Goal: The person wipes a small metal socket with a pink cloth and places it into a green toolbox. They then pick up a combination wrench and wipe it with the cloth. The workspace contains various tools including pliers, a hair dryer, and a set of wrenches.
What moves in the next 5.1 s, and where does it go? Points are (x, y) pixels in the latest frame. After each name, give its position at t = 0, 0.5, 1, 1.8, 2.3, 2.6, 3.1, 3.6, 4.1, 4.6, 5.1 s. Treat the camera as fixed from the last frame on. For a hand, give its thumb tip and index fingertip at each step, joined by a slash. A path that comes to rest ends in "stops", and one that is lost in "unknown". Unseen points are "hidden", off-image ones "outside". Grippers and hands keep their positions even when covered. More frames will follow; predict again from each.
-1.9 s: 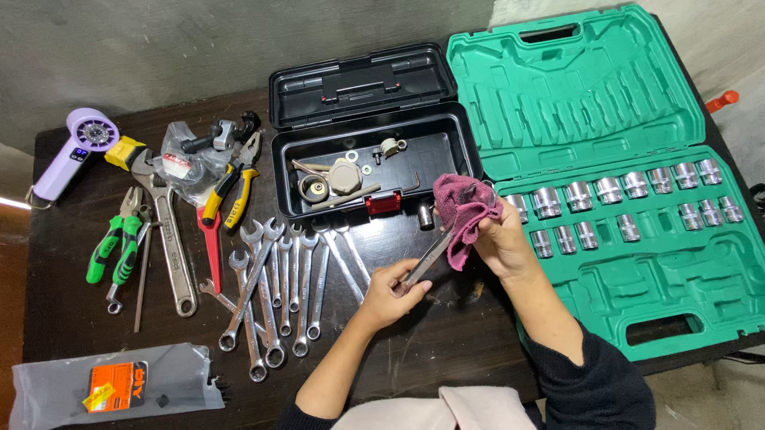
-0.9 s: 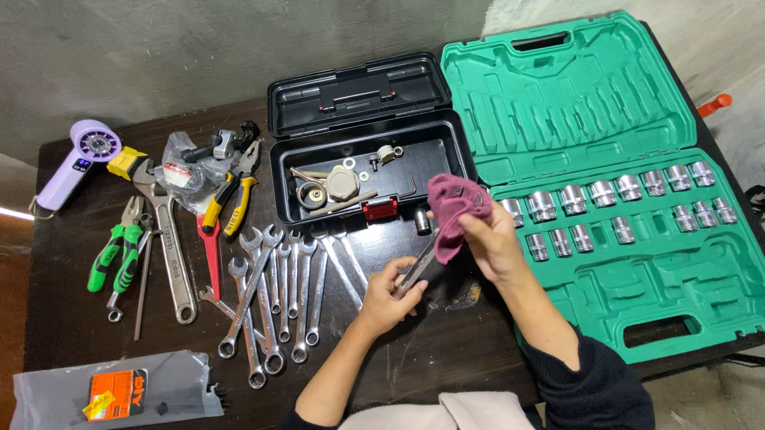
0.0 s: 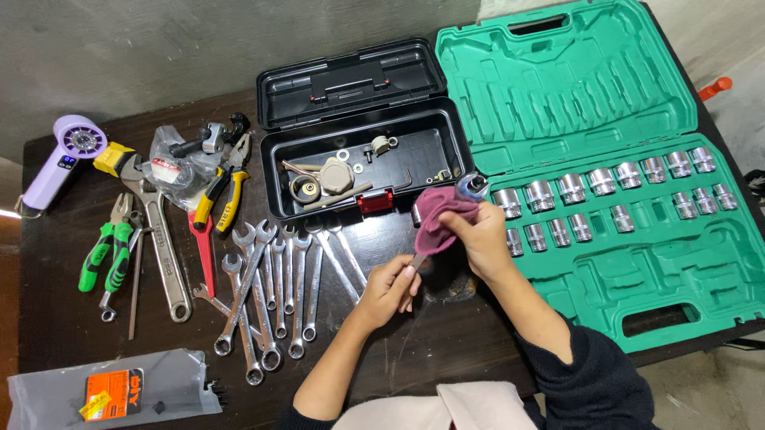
pink cloth: (440, 217) (431, 217) (468, 195) (447, 210) (461, 204) (431, 226) (461, 202) (410, 249) (475, 199) (411, 253) (459, 210)
left hand: (412, 269)/(425, 265) (404, 271)/(418, 267) (407, 273)/(413, 286) (404, 271)/(408, 287) (408, 270)/(411, 287) (405, 270)/(406, 287) (410, 271)/(412, 287) (402, 269)/(406, 287) (414, 276)/(415, 289) (405, 272)/(405, 289) (416, 275)/(414, 287)
right hand: (441, 215)/(439, 205) (435, 220)/(429, 203) (472, 201)/(464, 174) (447, 214)/(446, 191) (456, 209)/(457, 185) (436, 231)/(434, 218) (466, 210)/(459, 178) (417, 258)/(412, 247) (479, 203)/(476, 175) (419, 262)/(412, 250) (459, 212)/(457, 191)

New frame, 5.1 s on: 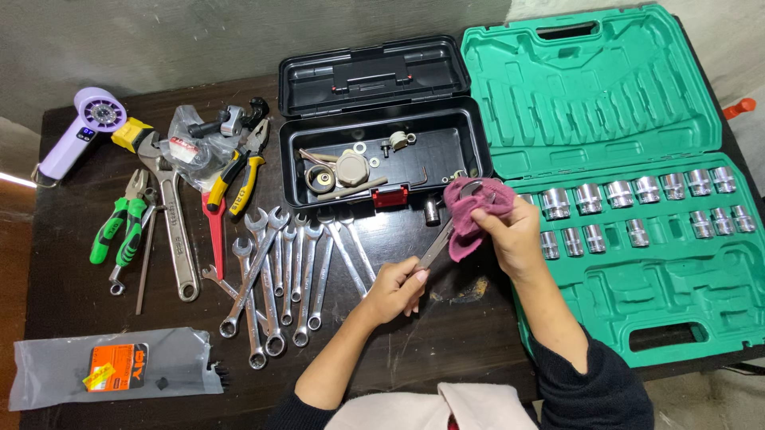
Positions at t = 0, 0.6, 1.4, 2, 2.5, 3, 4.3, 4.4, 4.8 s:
pink cloth: (475, 211) (432, 248) (434, 241) (484, 207) (452, 221) (480, 211) (483, 216) (487, 214) (501, 207)
right hand: (475, 213)/(474, 192) (429, 258)/(433, 242) (428, 245)/(429, 236) (480, 201)/(486, 184) (453, 218)/(452, 208) (478, 204)/(478, 191) (475, 207)/(479, 197) (481, 204)/(483, 194) (497, 196)/(495, 186)

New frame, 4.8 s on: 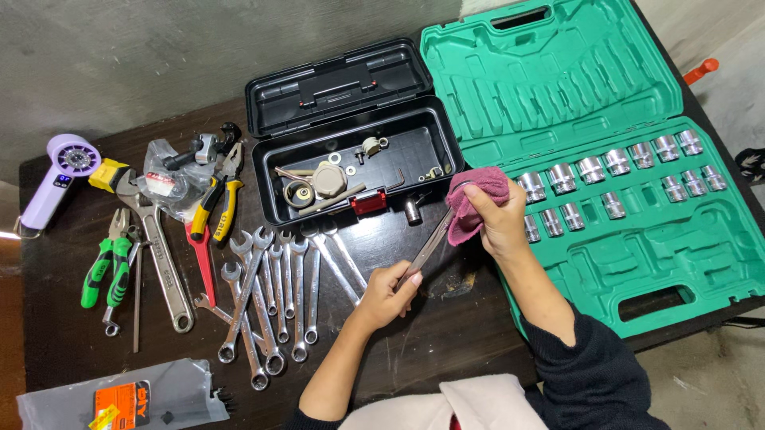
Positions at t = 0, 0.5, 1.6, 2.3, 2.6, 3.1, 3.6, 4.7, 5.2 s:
pink cloth: (475, 199) (494, 189) (457, 203) (480, 188) (457, 202) (430, 221) (476, 195) (456, 203) (445, 212)
right hand: (468, 190)/(466, 180) (495, 173)/(491, 169) (450, 204)/(452, 180) (480, 185)/(481, 169) (460, 201)/(456, 183) (426, 219)/(426, 212) (472, 186)/(480, 173) (450, 203)/(451, 184) (436, 215)/(436, 195)

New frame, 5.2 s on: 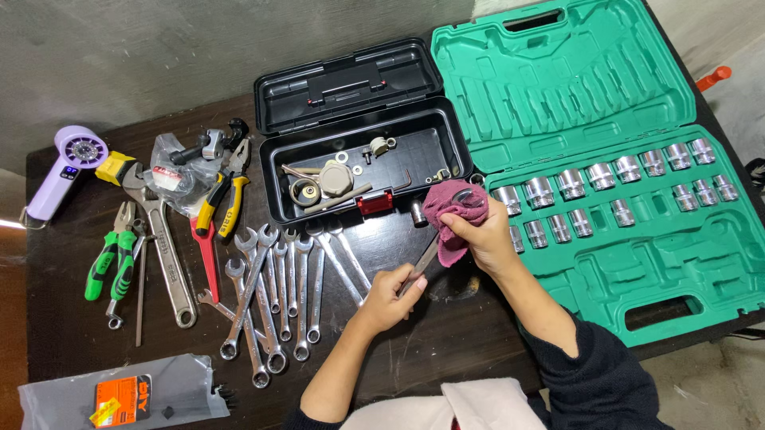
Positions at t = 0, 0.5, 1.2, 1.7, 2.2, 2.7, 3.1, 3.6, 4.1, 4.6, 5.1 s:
pink cloth: (453, 215) (433, 227) (422, 229) (424, 232) (441, 217) (455, 208) (463, 205) (465, 205) (466, 203) (468, 201) (473, 197)
right hand: (444, 218)/(444, 197) (432, 228)/(428, 222) (432, 248)/(406, 211) (424, 233)/(406, 227) (446, 211)/(428, 201) (459, 203)/(447, 185) (462, 203)/(453, 184) (475, 195)/(465, 184) (476, 197)/(467, 183) (476, 196)/(469, 179) (486, 191)/(474, 180)

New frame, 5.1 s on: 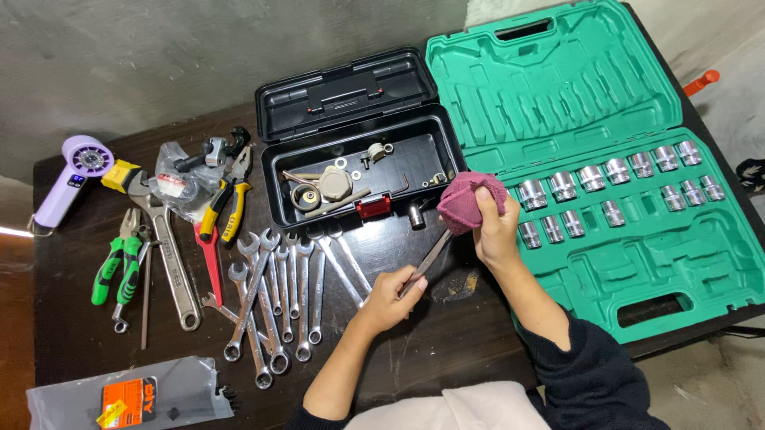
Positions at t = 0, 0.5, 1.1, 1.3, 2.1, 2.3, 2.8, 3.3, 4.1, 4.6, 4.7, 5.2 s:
pink cloth: (470, 198) (474, 196) (444, 221) (420, 245) (470, 202) (475, 200) (470, 201) (423, 241) (470, 200) (489, 193) (481, 195) (427, 237)
left hand: (425, 282)/(419, 287) (424, 283)/(417, 289) (421, 282)/(417, 286) (418, 287)/(419, 284) (426, 282)/(423, 286) (422, 278)/(422, 286) (410, 271)/(420, 289) (408, 272)/(417, 288) (417, 274)/(422, 288) (415, 275)/(420, 286) stops
right hand: (483, 192)/(471, 181) (467, 198)/(470, 184) (442, 231)/(438, 211) (421, 253)/(417, 232) (474, 198)/(471, 182) (485, 190)/(478, 180) (490, 190)/(460, 176) (427, 251)/(419, 232) (480, 194)/(471, 179) (507, 176)/(490, 169) (499, 181)/(485, 168) (428, 238)/(421, 220)

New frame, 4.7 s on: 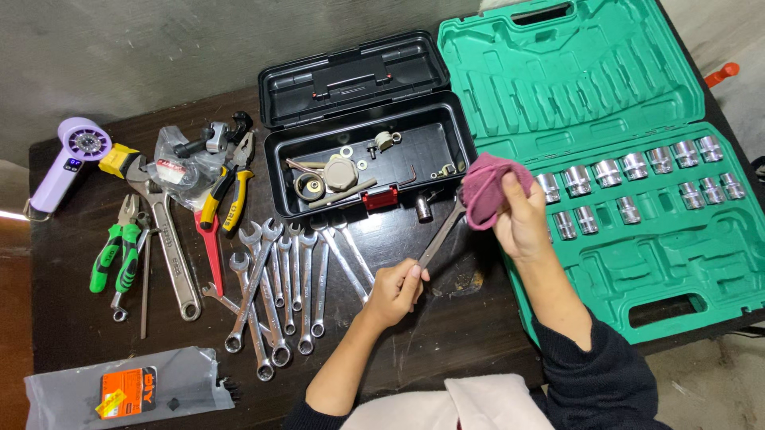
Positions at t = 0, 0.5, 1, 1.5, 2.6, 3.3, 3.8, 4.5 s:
pink cloth: (491, 189) (435, 231) (488, 199) (451, 231) (470, 210) (480, 205) (495, 197) (462, 212)
right hand: (511, 174)/(497, 160) (435, 231)/(429, 213) (504, 175)/(488, 166) (451, 222)/(432, 213) (469, 195)/(461, 187) (488, 185)/(478, 177) (507, 176)/(493, 165) (459, 208)/(456, 189)

